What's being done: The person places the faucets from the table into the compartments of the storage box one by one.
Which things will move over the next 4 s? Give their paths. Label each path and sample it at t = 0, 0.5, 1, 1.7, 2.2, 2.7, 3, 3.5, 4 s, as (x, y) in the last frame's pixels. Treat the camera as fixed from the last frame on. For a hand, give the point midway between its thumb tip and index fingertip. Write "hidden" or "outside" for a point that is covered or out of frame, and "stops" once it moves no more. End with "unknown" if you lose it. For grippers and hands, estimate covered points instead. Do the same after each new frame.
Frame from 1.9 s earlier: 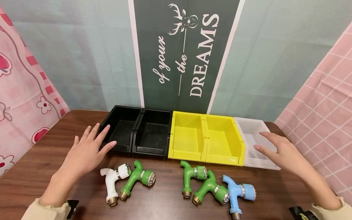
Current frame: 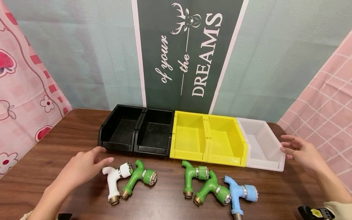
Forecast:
white faucet: (115, 176) (115, 176) (115, 175) (113, 174) (114, 170) (114, 170) (115, 168) stops
left hand: (110, 157) (117, 173) (115, 181) (114, 179) (110, 177) (111, 179) (110, 178) (109, 177) (105, 176)

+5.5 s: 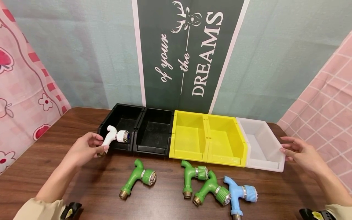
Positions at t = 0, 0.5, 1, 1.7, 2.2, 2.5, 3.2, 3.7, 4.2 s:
white faucet: (112, 136) (115, 131) (116, 130) (118, 129) (119, 130) stops
left hand: (106, 145) (110, 140) (111, 137) (112, 133) stops

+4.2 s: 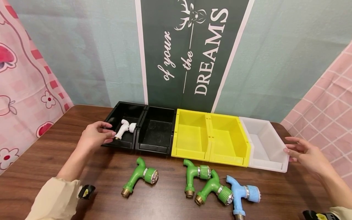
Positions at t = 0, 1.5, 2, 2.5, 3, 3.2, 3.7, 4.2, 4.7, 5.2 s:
left hand: (115, 131) (128, 151) (134, 161) (135, 168) (133, 176) (134, 179) (134, 181) (133, 183) stops

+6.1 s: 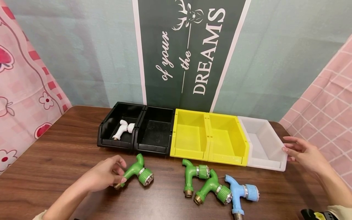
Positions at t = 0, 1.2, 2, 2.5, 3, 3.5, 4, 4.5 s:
green faucet: (136, 169) (140, 153) (145, 145) (146, 141) (149, 138) stops
left hand: (127, 177) (132, 160) (139, 151) (142, 147) (144, 143) (144, 141) stops

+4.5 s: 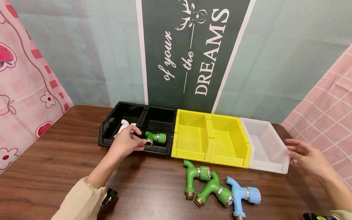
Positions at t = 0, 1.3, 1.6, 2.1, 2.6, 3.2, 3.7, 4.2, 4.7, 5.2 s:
left hand: (145, 139) (146, 139) (146, 138) (147, 138) (146, 137) (141, 136) (134, 135) (123, 128) (110, 125) (102, 123)

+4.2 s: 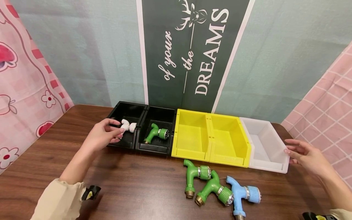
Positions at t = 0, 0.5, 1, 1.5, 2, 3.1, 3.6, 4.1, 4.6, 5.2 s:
left hand: (123, 127) (110, 125) (102, 122) (102, 123) (105, 126) stops

